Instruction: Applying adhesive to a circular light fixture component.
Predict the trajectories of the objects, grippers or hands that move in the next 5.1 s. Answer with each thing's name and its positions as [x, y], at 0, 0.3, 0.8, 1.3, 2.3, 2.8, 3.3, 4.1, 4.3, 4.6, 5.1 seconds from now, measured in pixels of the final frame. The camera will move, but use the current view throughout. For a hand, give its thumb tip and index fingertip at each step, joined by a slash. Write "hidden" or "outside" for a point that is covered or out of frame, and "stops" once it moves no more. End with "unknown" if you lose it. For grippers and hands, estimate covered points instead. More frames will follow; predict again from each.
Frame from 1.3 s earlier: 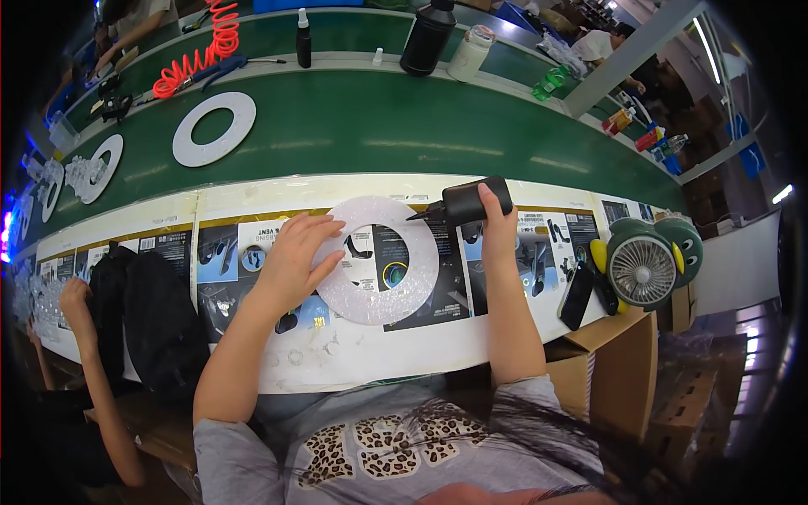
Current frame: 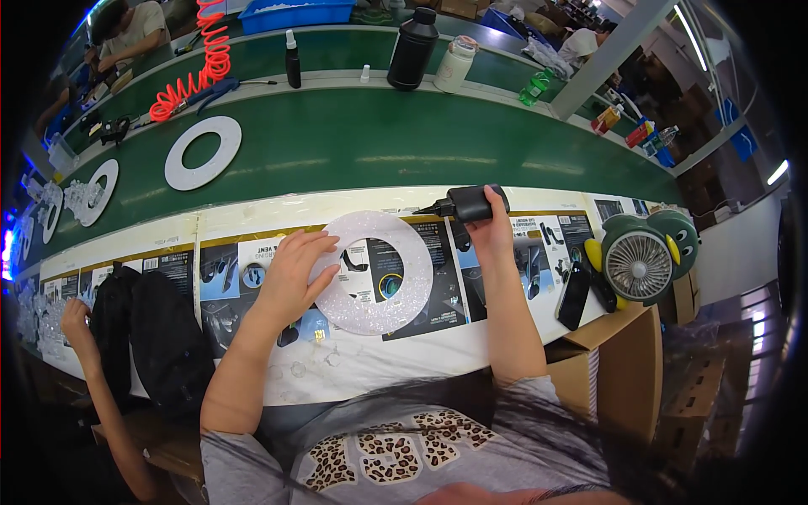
white glittery ring: [370, 273] [370, 272] [370, 273] [369, 273] [370, 273] [371, 273] [371, 274] [370, 271] [371, 265] [364, 215] [354, 135]
black glue bottle with pointed nozzle: [471, 203] [468, 204] [456, 206] [453, 206] [460, 202] [466, 183] [467, 187] [463, 191] stops
left hand: [334, 270]/[335, 241] [333, 270]/[334, 240] [334, 270]/[335, 240] [333, 270]/[334, 241] [334, 270]/[335, 240] [329, 269]/[331, 240] [325, 269]/[329, 241] [338, 330]/[358, 288] [333, 320]/[357, 289] [344, 270]/[361, 236] [344, 205]/[358, 167]
right hand: [489, 189]/[482, 186] [481, 189]/[479, 185] [466, 192]/[461, 193] [462, 193]/[458, 195] [477, 188]/[468, 189] [481, 190]/[463, 187] [450, 200]/[467, 182] [462, 215]/[480, 178] [503, 195]/[521, 171] [527, 196]/[544, 183] [518, 195]/[531, 180]

